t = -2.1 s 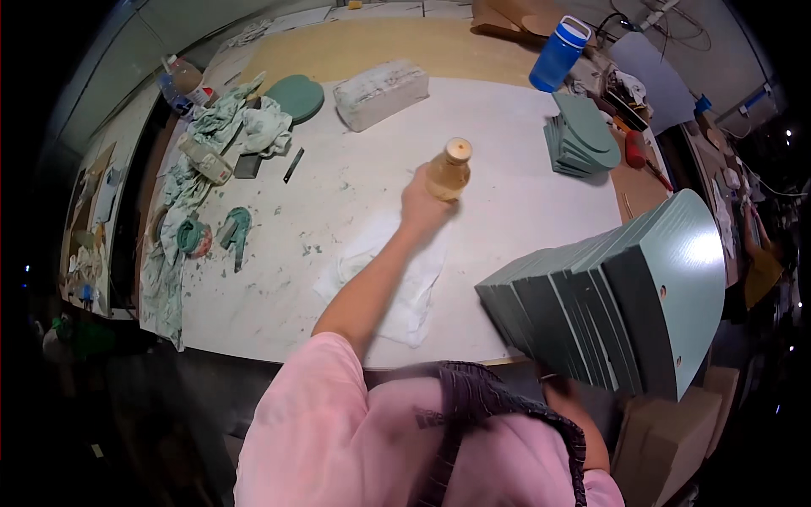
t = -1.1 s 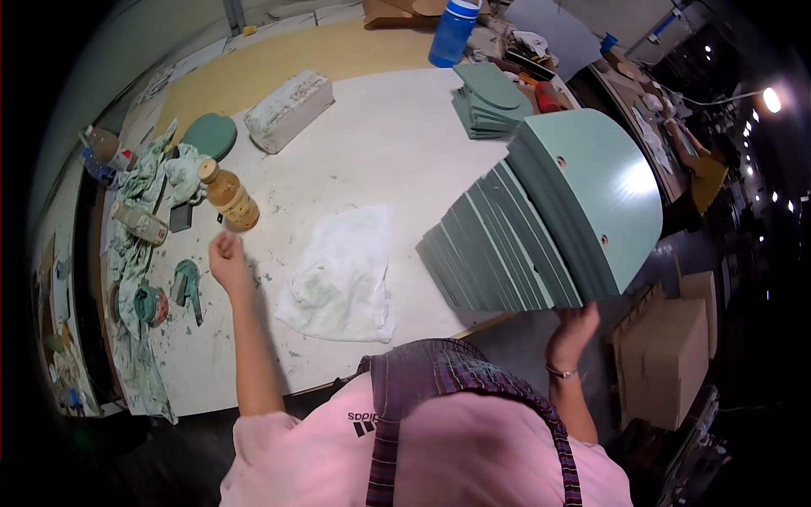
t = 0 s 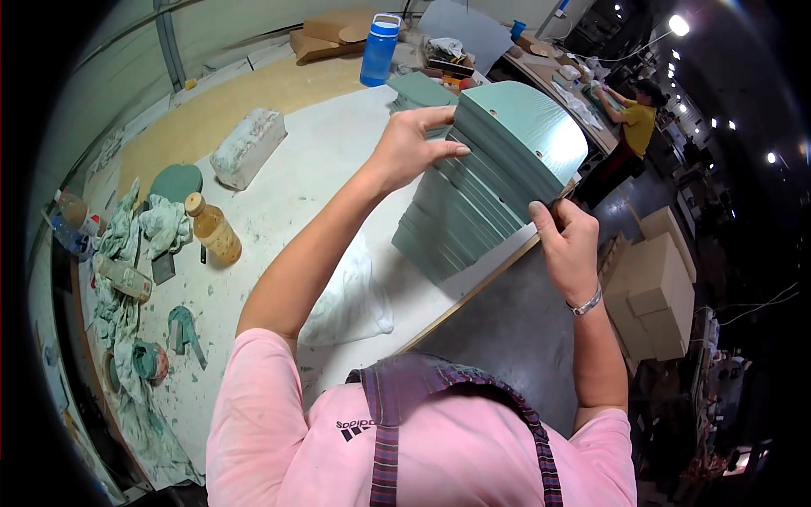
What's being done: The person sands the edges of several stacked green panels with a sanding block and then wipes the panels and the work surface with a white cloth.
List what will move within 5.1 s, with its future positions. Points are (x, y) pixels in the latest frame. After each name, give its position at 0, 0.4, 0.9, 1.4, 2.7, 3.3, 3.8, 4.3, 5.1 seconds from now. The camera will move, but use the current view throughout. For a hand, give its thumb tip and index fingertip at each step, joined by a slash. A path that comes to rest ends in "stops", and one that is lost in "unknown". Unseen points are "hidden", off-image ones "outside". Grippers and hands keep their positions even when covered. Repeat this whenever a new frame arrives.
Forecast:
left hand: (467, 150)/(471, 119) (466, 146)/(472, 115) (471, 144)/(475, 117) (464, 178)/(471, 141) (468, 161)/(476, 118) (476, 122)/(480, 90) (456, 139)/(462, 107) (445, 191)/(456, 153) (438, 198)/(441, 156)
right hand: (539, 204)/(547, 224) (544, 202)/(547, 231) (539, 206)/(542, 230) (515, 225)/(534, 234) (533, 210)/(539, 218) (560, 190)/(562, 224) (538, 202)/(549, 227) (498, 237)/(513, 242) (491, 247)/(507, 262)

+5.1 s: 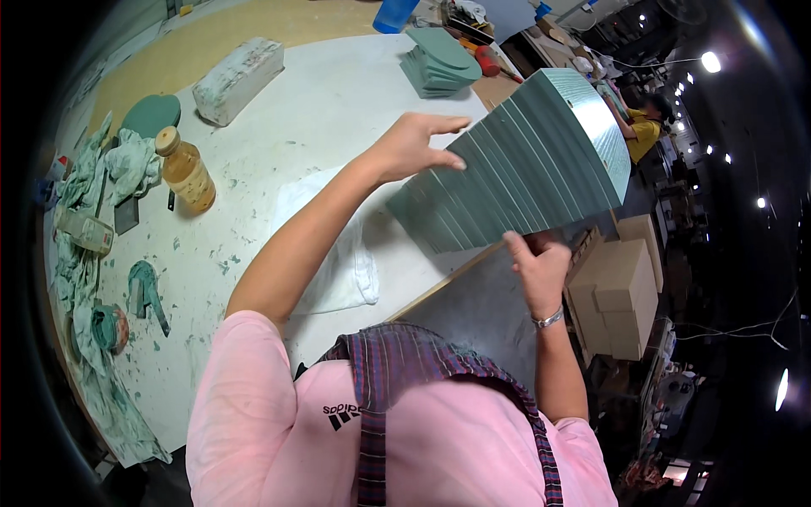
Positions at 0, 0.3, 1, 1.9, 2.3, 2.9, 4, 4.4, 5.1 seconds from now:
tall stack of green panels: (520, 167) (522, 167) (528, 169) (528, 190) (540, 200) (545, 200) (539, 197) (531, 193) (533, 194)
white cloth: (329, 251) (329, 251) (329, 251) (329, 251) (329, 251) (329, 251) (329, 251) (311, 238) (313, 217)
left hand: (459, 169)/(470, 124) (438, 198)/(453, 157) (439, 196)/(448, 155) (425, 189)/(427, 170) (427, 196)/(431, 171) (432, 201)/(438, 167) (434, 156)/(436, 120) (334, 220)/(339, 193) (416, 202)/(425, 177)
right hand: (506, 233)/(516, 250) (480, 238)/(492, 250) (476, 243)/(484, 265) (465, 249)/(469, 272) (464, 250)/(464, 273) (467, 247)/(468, 276) (538, 244)/(527, 268) (691, 211)/(684, 208) (455, 253)/(455, 268)

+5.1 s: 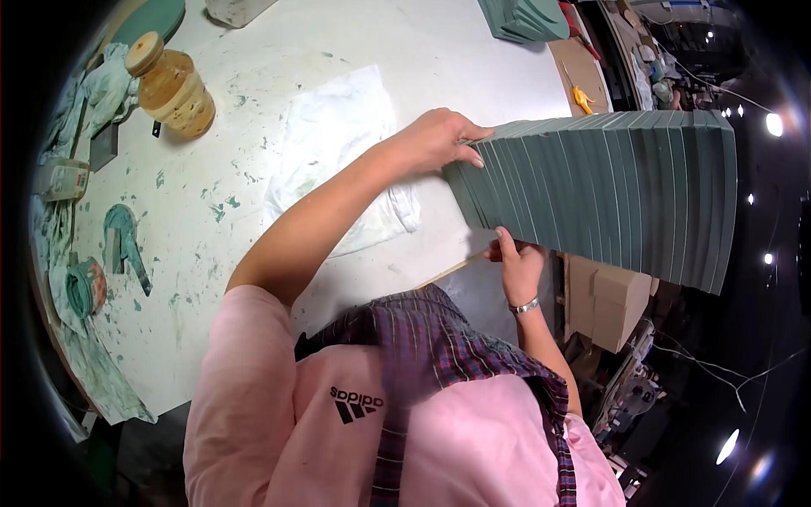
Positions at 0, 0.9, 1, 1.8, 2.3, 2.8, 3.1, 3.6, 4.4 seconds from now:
tall stack of green panels: (598, 190) (600, 187) (601, 182) (590, 168) (577, 157) (600, 174) (583, 157) (591, 161) (602, 173)
white cloth: (340, 158) (340, 158) (340, 158) (368, 88) (260, 43) stops
dark gray sanding pad: (103, 146) (103, 146) (103, 146) (103, 146) (103, 146) (110, 156) (98, 234) (226, 204) (651, 83)
left hand: (474, 163)/(489, 134) (486, 167)/(506, 129) (490, 166)/(506, 126) (338, 100)/(354, 80) (177, 130)/(175, 120) (127, 166)/(106, 172) (116, 222)/(103, 223) (247, 233)/(213, 217) (624, 128)/(631, 55)
right hand: (500, 230)/(495, 243) (511, 225)/(502, 242) (512, 227)/(505, 244) (734, 179)/(733, 155) (700, 99)/(686, 79) (704, 107)/(688, 90) (697, 98)/(680, 77) (705, 105)/(696, 85) (703, 103)/(684, 94)

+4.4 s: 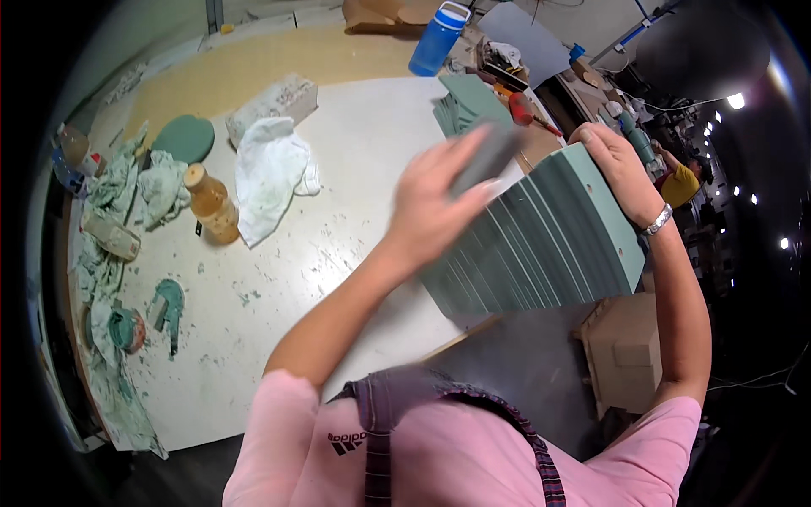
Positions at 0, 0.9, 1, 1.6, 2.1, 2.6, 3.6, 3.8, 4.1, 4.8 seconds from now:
tall stack of green panels: (539, 241) (538, 243) (534, 240) (535, 242) (533, 233) (530, 177) (519, 198) (527, 187) (514, 191) (500, 187)
dark gray sanding pad: (488, 157) (432, 238) (412, 250) (421, 244) (385, 279) (559, 291) (507, 321) (510, 295) (472, 329) (484, 341)
left hand: (496, 198)/(488, 140) (444, 255)/(438, 216) (437, 251)/(430, 215) (433, 251)/(424, 231) (394, 277)/(390, 264) (540, 306)/(554, 282) (506, 320)/(492, 308) (505, 305)/(480, 291) (479, 327)/(445, 315) (499, 331)/(463, 316)
right hand: (581, 139)/(574, 140) (590, 128)/(586, 147) (590, 128)/(586, 146) (597, 127)/(582, 137) (592, 121)/(575, 124) (549, 99)/(544, 111) (547, 91)/(529, 95) (548, 89)/(540, 103) (550, 77)/(540, 94) (536, 71)/(525, 84)

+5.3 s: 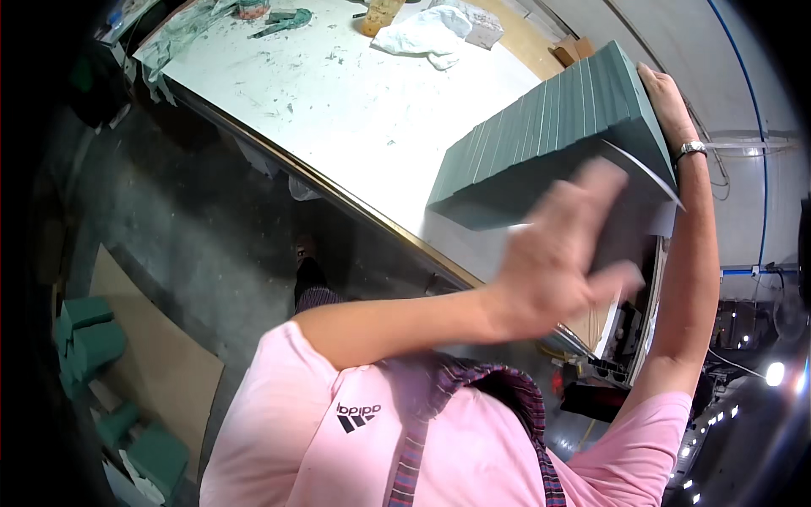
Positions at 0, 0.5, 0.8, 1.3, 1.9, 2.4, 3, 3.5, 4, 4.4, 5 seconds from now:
tall stack of green panels: (558, 143) (557, 148) (566, 175) (567, 246) (569, 228) (572, 226) (585, 243) (579, 254) (585, 259) stops
dark gray sanding pad: (630, 209) (353, 115) (326, 104) stops
small green-stained scraper: (281, 15) (281, 15) (281, 15) (287, 21) (521, 56) (556, 69) (573, 75) (530, 107) (494, 108) (542, 84) (517, 111)
left hand: (610, 269)/(592, 170) (361, 144)/(347, 102) (326, 96)/(321, 74) (280, 30)/(284, 19) (504, 59)/(514, 55) (558, 83)/(557, 74) (556, 87)/(574, 69) (511, 119)/(536, 99) (485, 122)/(504, 105) (519, 107)/(546, 79) (487, 121)/(512, 105)
right hand: (636, 62)/(631, 86) (635, 63)/(634, 90) (644, 88)/(641, 111) (670, 139)/(661, 154) (655, 109)/(643, 134) (651, 106)/(640, 130) (655, 96)/(640, 117) (660, 100)/(644, 125) (662, 102)/(651, 134) (666, 101)/(653, 136) (658, 93)/(652, 133)

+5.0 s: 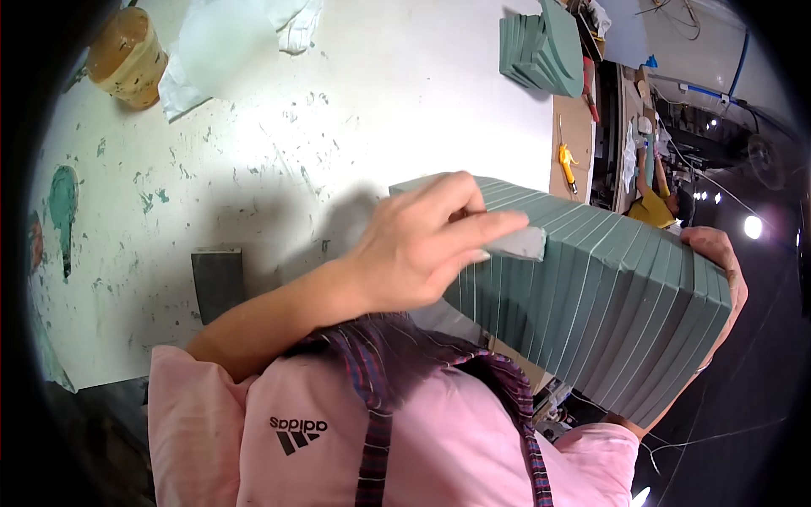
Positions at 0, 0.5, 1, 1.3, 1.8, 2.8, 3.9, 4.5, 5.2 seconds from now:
tall stack of green panels: (583, 288) (577, 280) (573, 277) (571, 273) (560, 260) (541, 270) stops
small green-stained scraper: (517, 242) (437, 173) (413, 181) (392, 181) (382, 211) (344, 384) (96, 294) (52, 281) hidden
left hand: (463, 235)/(499, 199) (427, 204)/(431, 164) (405, 198)/(406, 160) (388, 197)/(392, 164) (374, 206)/(383, 209) (317, 401)/(340, 356) unknown
right hand: (729, 263)/(692, 246) (726, 254)/(691, 240) (711, 255)/(693, 231) (718, 257)/(694, 237) (706, 247)/(705, 219) (374, 402)/(344, 375) (97, 299)/(97, 286) (54, 287)/(54, 275) unknown

